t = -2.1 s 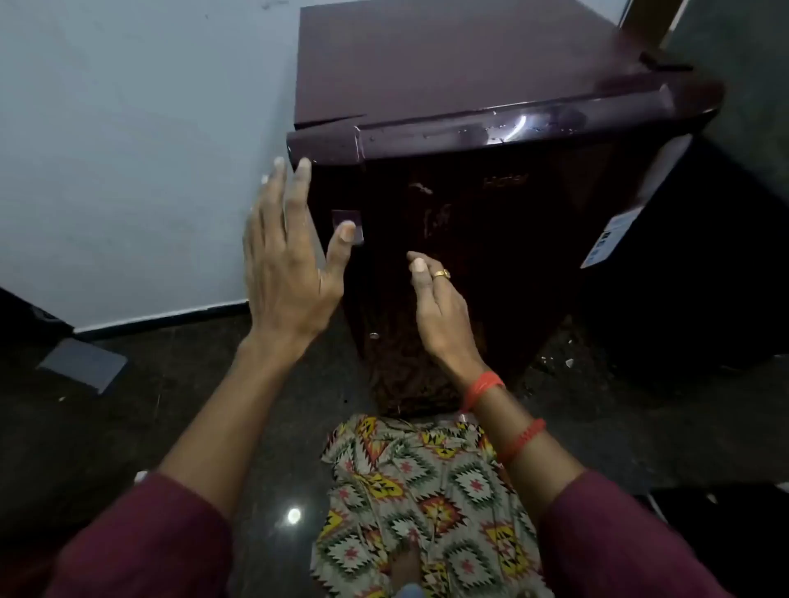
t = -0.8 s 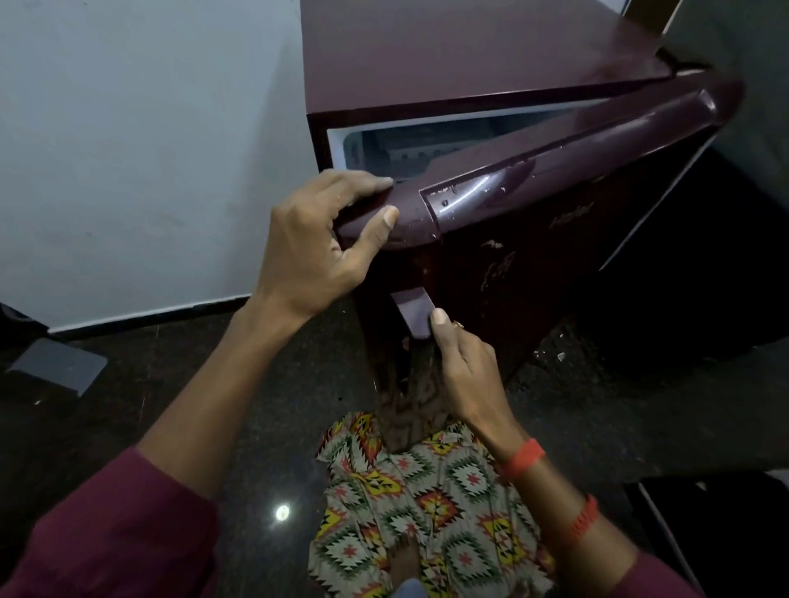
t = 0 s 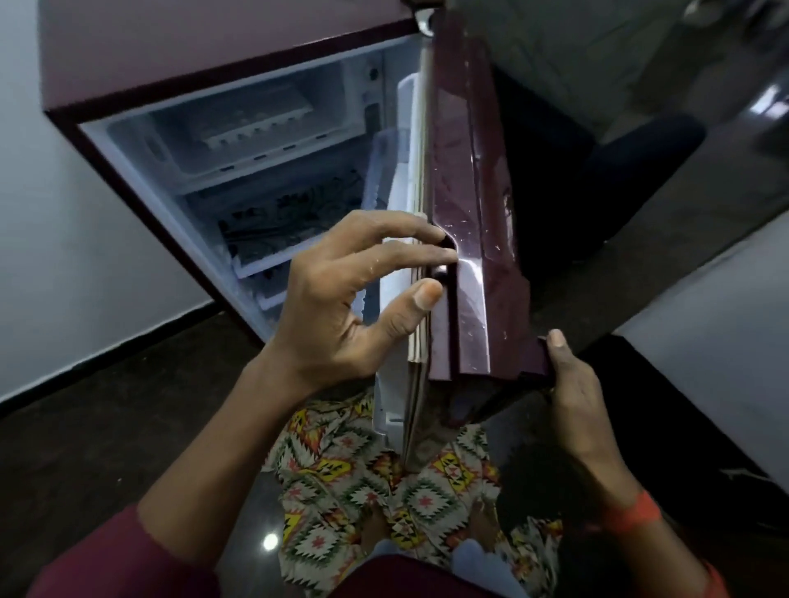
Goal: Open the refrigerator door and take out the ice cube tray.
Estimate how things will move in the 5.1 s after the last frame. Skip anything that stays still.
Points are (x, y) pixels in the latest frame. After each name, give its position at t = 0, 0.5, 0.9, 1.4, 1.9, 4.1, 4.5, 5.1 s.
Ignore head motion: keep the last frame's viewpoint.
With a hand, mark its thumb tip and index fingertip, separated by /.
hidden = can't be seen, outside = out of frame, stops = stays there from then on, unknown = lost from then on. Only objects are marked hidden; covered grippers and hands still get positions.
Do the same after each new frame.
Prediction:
maroon refrigerator door: (450, 259) (523, 258) (543, 237) (566, 213) (573, 200) (400, 230) stops
white ice cube tray: (250, 117) (250, 117) (250, 117) (250, 117) (250, 117) (250, 117) (256, 122) (265, 128)
left hand: (426, 269)/(437, 248) (645, 245)/(643, 223) unknown
right hand: (553, 329)/(504, 354) (742, 326)/(705, 298) unknown

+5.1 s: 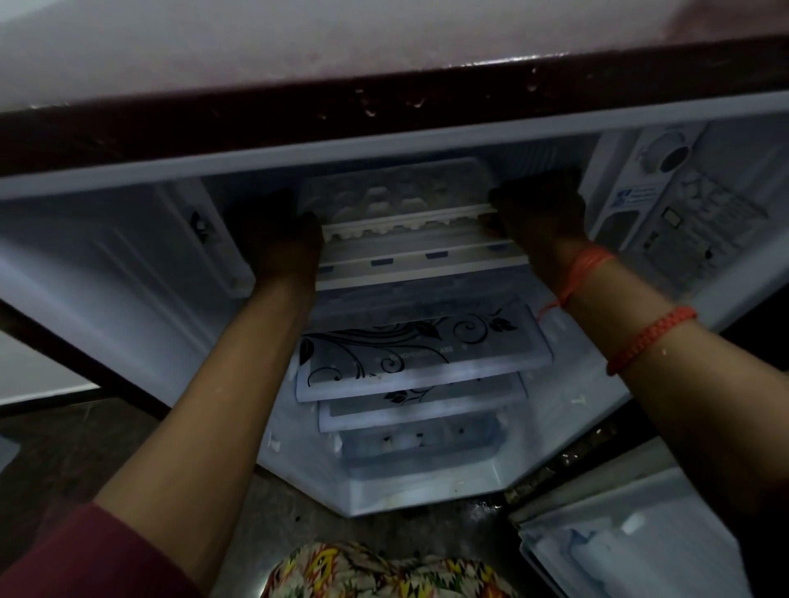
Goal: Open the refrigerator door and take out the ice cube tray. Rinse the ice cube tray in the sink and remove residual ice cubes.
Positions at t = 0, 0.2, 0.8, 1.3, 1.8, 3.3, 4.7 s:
white ice cube tray: (401, 197) (401, 206) (429, 267) (476, 402) (604, 579) hidden hidden
left hand: (306, 213)/(286, 196) (305, 225)/(274, 206) (323, 298)/(280, 258) (376, 475)/(335, 411) outside/(504, 581) unknown
right hand: (494, 194)/(499, 191) (504, 205)/(507, 200) (567, 301)/(561, 290) (681, 527)/(680, 489) outside unknown

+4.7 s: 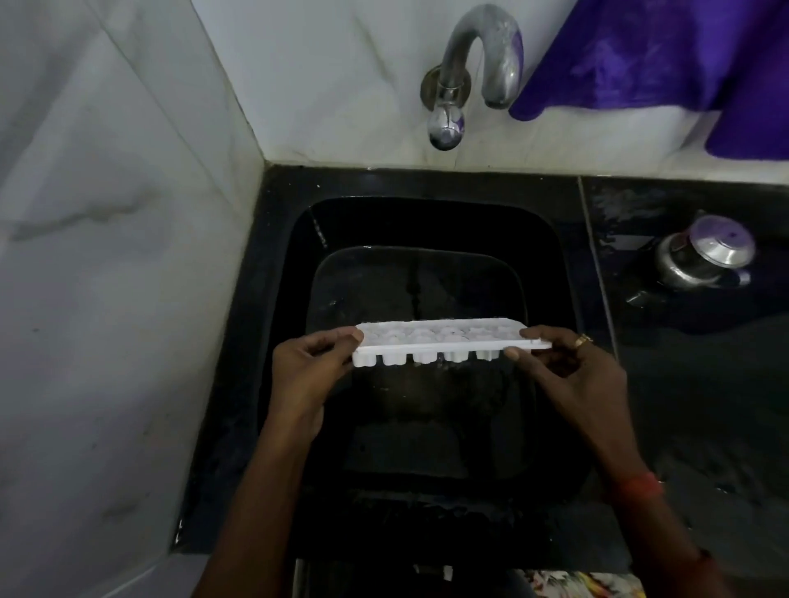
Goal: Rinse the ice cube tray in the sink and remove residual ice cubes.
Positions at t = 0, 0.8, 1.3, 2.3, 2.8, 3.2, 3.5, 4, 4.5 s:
white ice cube tray: (444, 340) (444, 329) (440, 302) (404, 246) (401, 242) (393, 239) (391, 240) (393, 236) (408, 259)
left hand: (359, 337)/(356, 334) (366, 288)/(365, 288) (346, 269)/(358, 288) (315, 233)/(334, 240) (308, 228)/(327, 237) (298, 227)/(317, 235) (296, 229)/(314, 238) (306, 225)/(323, 234) (320, 244)/(337, 253)
right hand: (512, 354)/(524, 335) (513, 295)/(530, 322) (505, 294)/(519, 290) (500, 150)/(490, 157) (460, 122)/(452, 128) (457, 121)/(461, 124) unknown

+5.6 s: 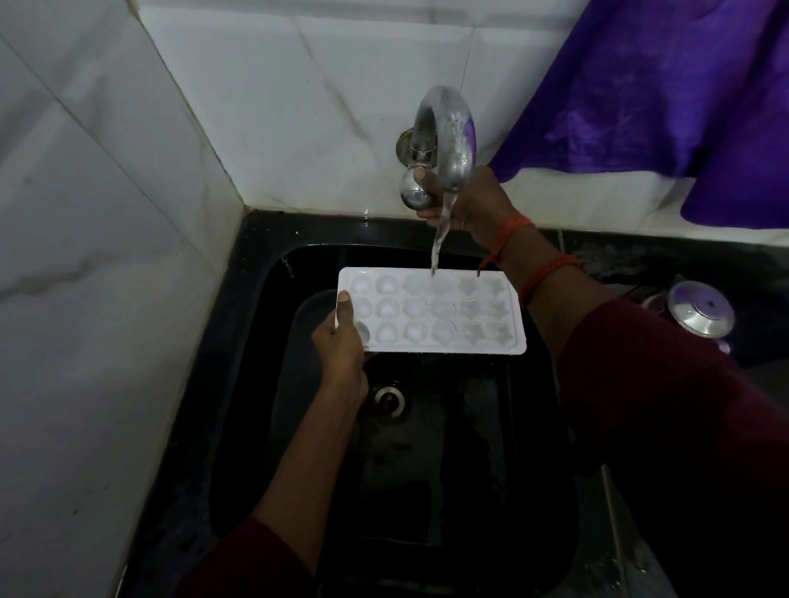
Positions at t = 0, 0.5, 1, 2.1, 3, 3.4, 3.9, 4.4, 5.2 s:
white ice cube tray: (430, 311) (448, 303) (468, 312) (407, 304) (375, 321) (366, 355) (379, 405) (388, 420) (395, 433)
left hand: (349, 294)/(365, 303) (369, 283)/(383, 294) (396, 289)/(412, 300) (329, 294)/(346, 300) (288, 317)/(306, 324) (276, 352)/(295, 358) (284, 396)/(305, 404) (290, 411)/(311, 416) (293, 422)/(315, 426)
right hand: (419, 184)/(428, 190) (417, 183)/(421, 196) (416, 182)/(422, 194) (420, 187)/(428, 191) (418, 259)/(406, 262) (442, 332)/(430, 322) (459, 388)/(446, 364) (465, 408)/(463, 383) (476, 421)/(475, 397)

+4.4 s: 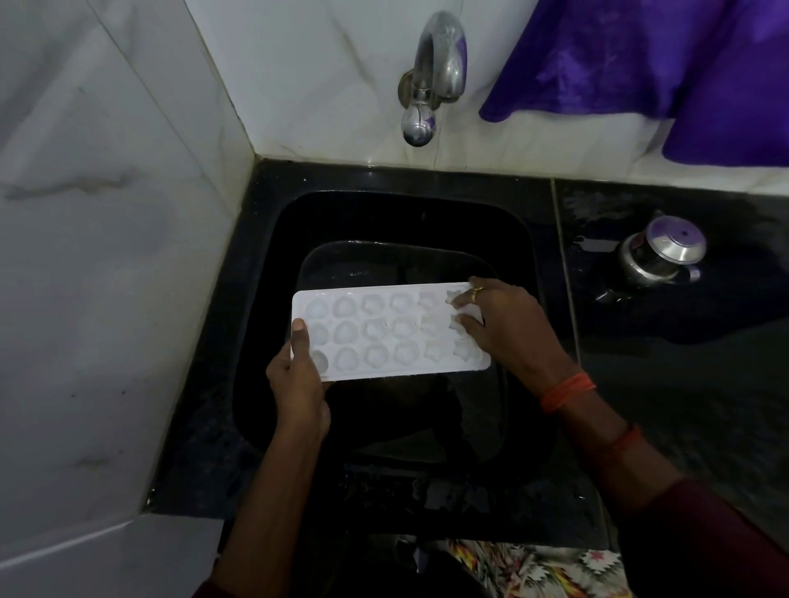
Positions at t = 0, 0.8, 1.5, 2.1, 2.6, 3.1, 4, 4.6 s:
right hand: (458, 319)/(457, 300) (468, 328)/(467, 310) (475, 327)/(469, 306) (474, 320)/(474, 301) stops

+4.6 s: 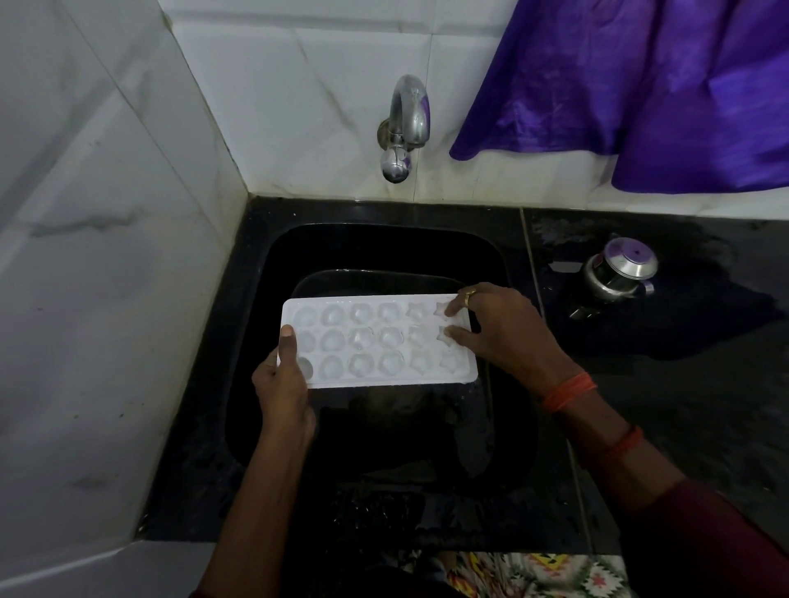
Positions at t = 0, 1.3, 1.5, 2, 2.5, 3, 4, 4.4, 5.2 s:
right hand: (448, 332)/(449, 314) (440, 375)/(444, 344) (441, 383)/(445, 344) (450, 404)/(445, 343) (451, 399)/(444, 340) (450, 397)/(441, 336) (451, 402)/(444, 338) (442, 393)/(446, 341) (443, 384)/(453, 365)

